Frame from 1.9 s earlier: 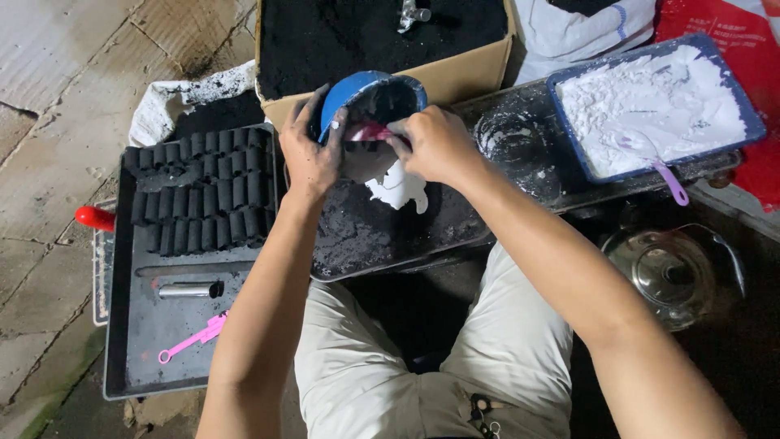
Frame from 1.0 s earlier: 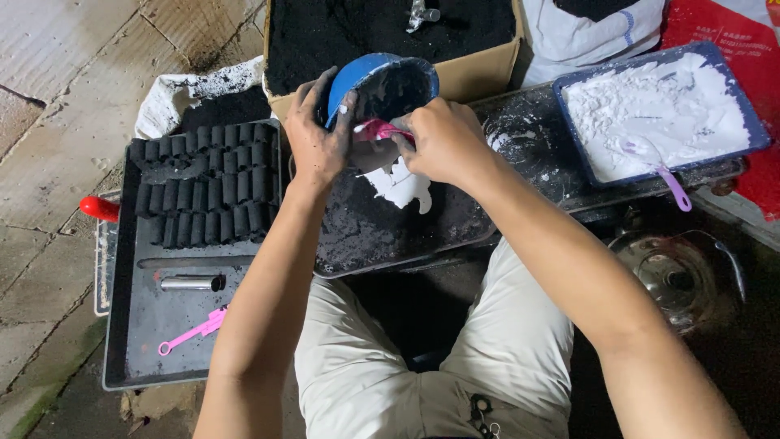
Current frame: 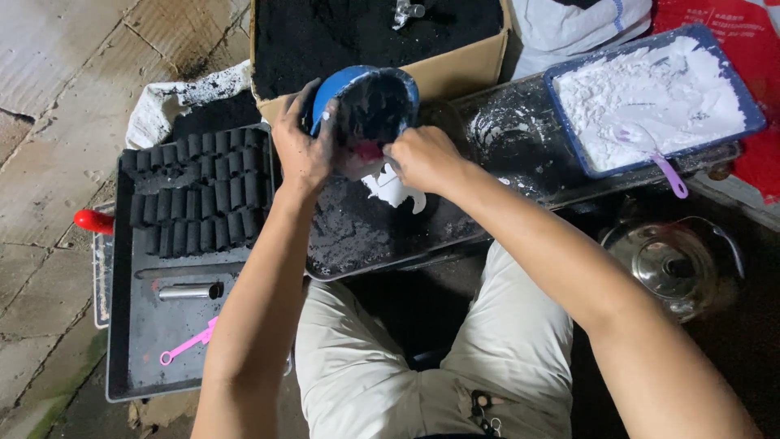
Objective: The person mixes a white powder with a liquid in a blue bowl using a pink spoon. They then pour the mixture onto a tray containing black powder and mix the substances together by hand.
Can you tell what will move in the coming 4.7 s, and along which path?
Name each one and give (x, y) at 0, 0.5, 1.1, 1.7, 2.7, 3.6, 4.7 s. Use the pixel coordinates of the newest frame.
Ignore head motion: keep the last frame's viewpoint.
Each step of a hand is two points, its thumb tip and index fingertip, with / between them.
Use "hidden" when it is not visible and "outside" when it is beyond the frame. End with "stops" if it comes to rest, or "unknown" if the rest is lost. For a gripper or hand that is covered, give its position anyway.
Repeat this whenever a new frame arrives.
pink spoon: (380, 151) (396, 161) (387, 151) (399, 165) (403, 176) (394, 152) (417, 168)
left hand: (332, 103)/(319, 80) (330, 104)/(314, 83) (324, 102)/(315, 82) (329, 106)/(320, 85) (326, 94)/(314, 83) (339, 97)/(322, 76) (353, 106)/(336, 85)
right hand: (403, 166)/(396, 163) (414, 178)/(415, 170) (404, 174)/(406, 170) (416, 187)/(418, 179) (419, 190)/(417, 187) (413, 174)/(414, 170) (438, 179)/(449, 186)

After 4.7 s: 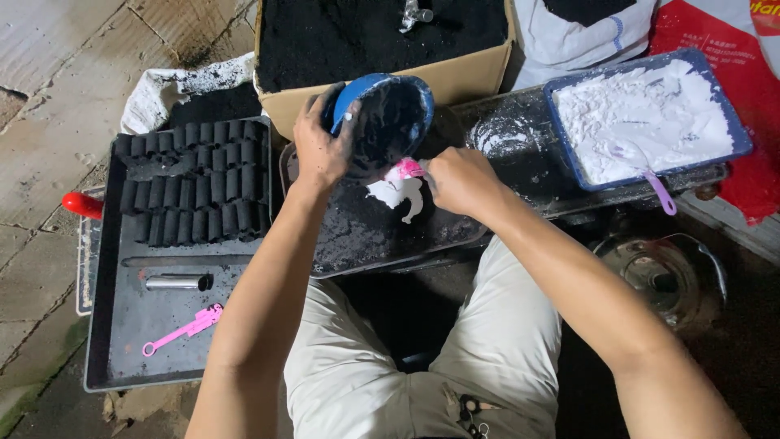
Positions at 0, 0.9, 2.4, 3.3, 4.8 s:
blue bowl: (380, 124) (385, 119) (387, 115) (381, 132) (364, 119)
pink spoon: (417, 169) (416, 163) (409, 162) (409, 190) (411, 188)
left hand: (359, 104)/(342, 83) (363, 101)/(346, 77) (361, 99)/(346, 75) (355, 108)/(336, 92) (330, 104)/(310, 93)
right hand: (437, 182)/(447, 190) (426, 180)/(417, 174) (417, 181)/(409, 177) (423, 211)/(421, 205) (414, 205)/(417, 200)

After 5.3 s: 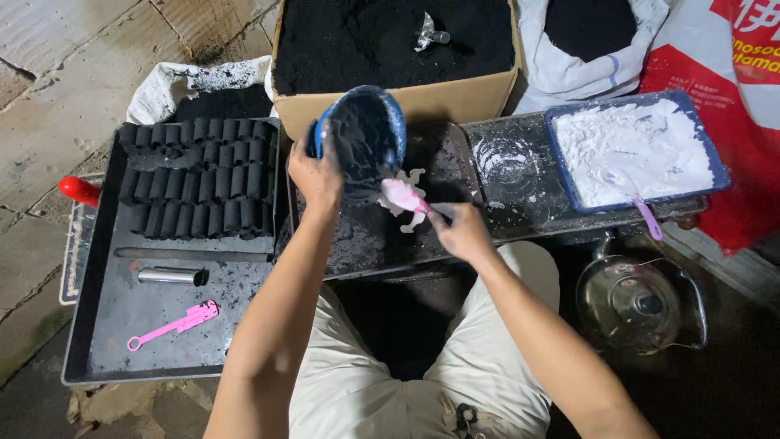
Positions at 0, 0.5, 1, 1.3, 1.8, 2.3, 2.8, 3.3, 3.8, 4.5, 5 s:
blue bowl: (361, 143) (374, 187) (400, 210) (445, 205) (526, 160) (521, 172) (513, 166) stops
pink spoon: (417, 204) (415, 180) (551, 186) stops
pile of black powder with white paste: (391, 215) (391, 215) (391, 215) (391, 215) (391, 215) (391, 215) (391, 215) (391, 215) (391, 215) (369, 180) (369, 183)
left hand: (327, 123)/(315, 122) (320, 175)/(341, 193) (350, 192)/(352, 199) (414, 185)/(409, 213) (462, 181)/(456, 182) (466, 206)/(461, 208) (351, 201)/(337, 193) (333, 194)/(311, 180) (341, 195)/(318, 180) stops
right hand: (429, 213)/(429, 210) (418, 197)/(424, 189) (433, 225)/(449, 220) (481, 226)/(493, 221) (544, 192)/(557, 191) (538, 204)/(546, 209) (485, 214)/(483, 213) (405, 167)/(409, 151) (370, 173)/(361, 153) (371, 179)/(363, 155) (370, 186)/(362, 157)

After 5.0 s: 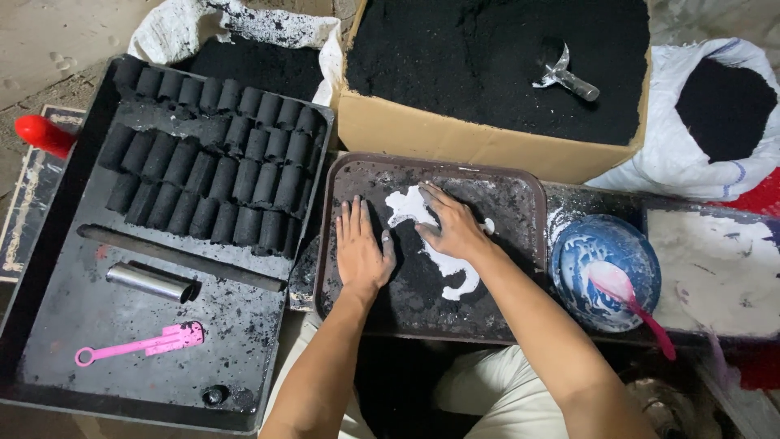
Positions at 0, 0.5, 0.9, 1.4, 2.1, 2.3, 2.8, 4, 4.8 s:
right hand: (418, 229)/(418, 191) (416, 237)/(418, 199) (415, 241)/(418, 201) (414, 250)/(417, 210) (447, 220)/(443, 209) (439, 215)/(447, 194) (442, 201)/(434, 188) (396, 230)/(395, 203) (396, 238)/(397, 210)

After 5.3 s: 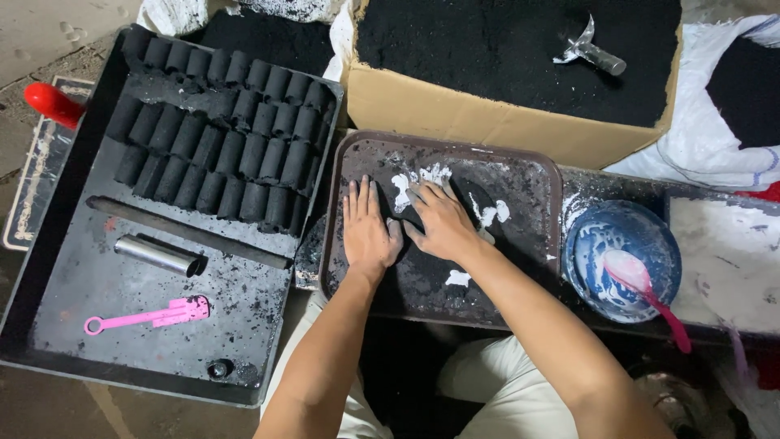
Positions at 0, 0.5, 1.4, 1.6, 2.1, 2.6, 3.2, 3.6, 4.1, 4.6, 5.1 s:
pile of black powder with white paste: (445, 239) (444, 237) (460, 236) (461, 235) (459, 233) (460, 236) (453, 233) (431, 228) (432, 229) (437, 225) (443, 224)
left hand: (396, 226)/(373, 183) (395, 225)/(373, 182) (435, 207)/(416, 173) (438, 210)/(416, 176) (442, 209)/(419, 172) (431, 212)/(397, 178) (437, 218)/(407, 180) (426, 213)/(409, 179) (419, 208)/(402, 172) (434, 242)/(398, 207) (445, 200)/(408, 169)
right hand: (402, 226)/(406, 194) (408, 235)/(411, 206) (471, 226)/(474, 221) (503, 222)/(501, 209) (481, 239)/(496, 205) (463, 244)/(506, 214) (447, 229)/(491, 201) (435, 215)/(452, 188) (423, 188)/(423, 164) (440, 227)/(445, 190) (448, 235)/(459, 193)

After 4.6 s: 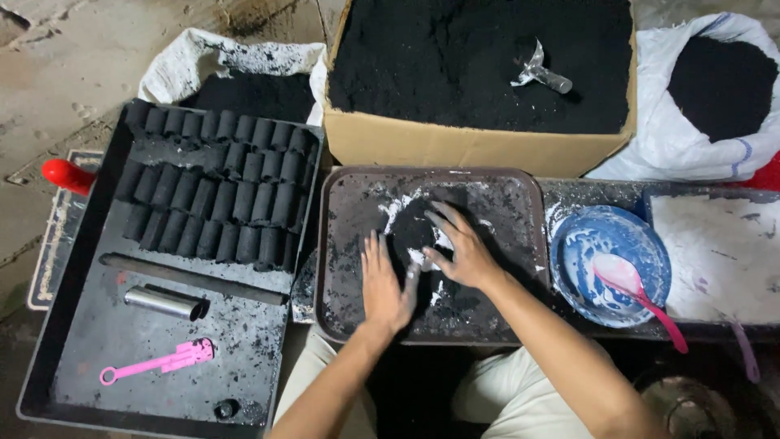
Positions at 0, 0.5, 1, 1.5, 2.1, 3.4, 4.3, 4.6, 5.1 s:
left hand: (419, 266)/(384, 236) (427, 225)/(390, 200) (397, 198)/(399, 179) (407, 229)/(390, 198) (407, 225)/(394, 198) (411, 233)/(399, 198) (402, 229)/(401, 205) (385, 218)/(383, 199) (389, 227)/(385, 210)
right hand: (425, 251)/(426, 215) (435, 258)/(440, 217) (397, 262)/(410, 191) (409, 227)/(421, 184) (406, 234)/(412, 191) (411, 236)/(411, 197) (424, 216)/(418, 197) (423, 214)/(419, 181) (431, 222)/(435, 191)

